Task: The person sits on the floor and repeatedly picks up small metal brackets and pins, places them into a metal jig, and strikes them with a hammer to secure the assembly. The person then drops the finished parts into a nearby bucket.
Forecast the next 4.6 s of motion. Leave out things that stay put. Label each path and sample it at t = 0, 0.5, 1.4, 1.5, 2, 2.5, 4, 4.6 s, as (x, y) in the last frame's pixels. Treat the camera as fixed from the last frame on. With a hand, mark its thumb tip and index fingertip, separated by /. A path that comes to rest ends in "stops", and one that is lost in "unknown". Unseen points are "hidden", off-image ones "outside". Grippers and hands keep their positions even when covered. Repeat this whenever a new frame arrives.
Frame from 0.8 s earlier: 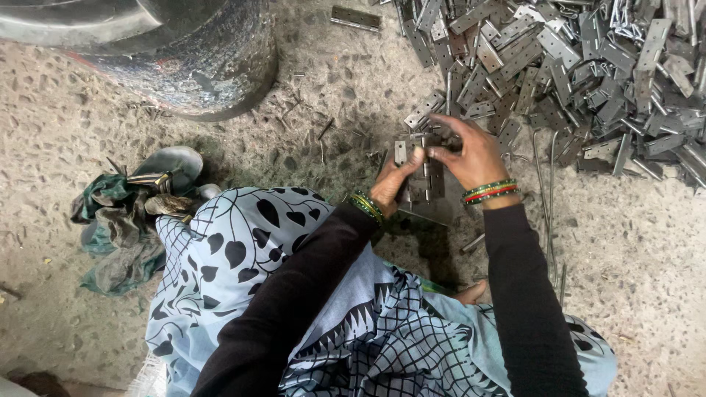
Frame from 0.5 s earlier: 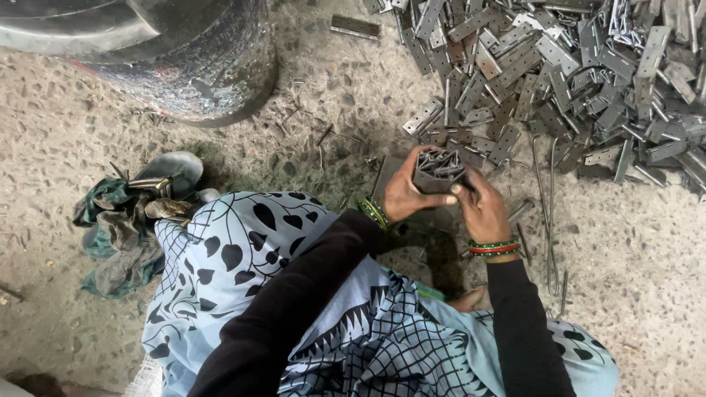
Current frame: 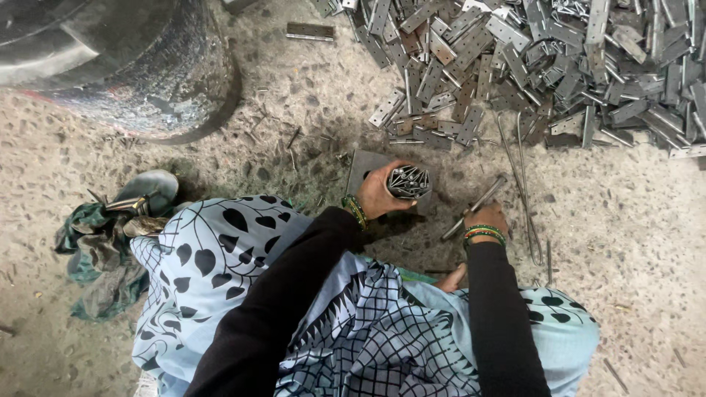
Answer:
bundle of metal hinges with pins: (408, 182) (414, 178) (414, 184) (409, 181) (413, 180) (408, 183) (354, 174) hidden
small metal-handled hammer: (475, 206) (539, 117) (410, 189) (411, 172) (430, 166) (427, 182) (466, 170) (448, 232)
left hand: (416, 204)/(416, 168) (417, 203)/(417, 167) (419, 203)/(417, 167) (418, 201)/(416, 165) (418, 202)/(418, 166) (415, 203)/(413, 171) (379, 180)/(373, 164) (385, 157)/(367, 147)
right hand: (466, 209)/(497, 208) (530, 181)/(541, 156) (425, 210)/(425, 189) (439, 208)/(440, 187) (439, 205)/(447, 179) (438, 208)/(442, 186) (439, 179)/(455, 170) (425, 124)/(433, 122)

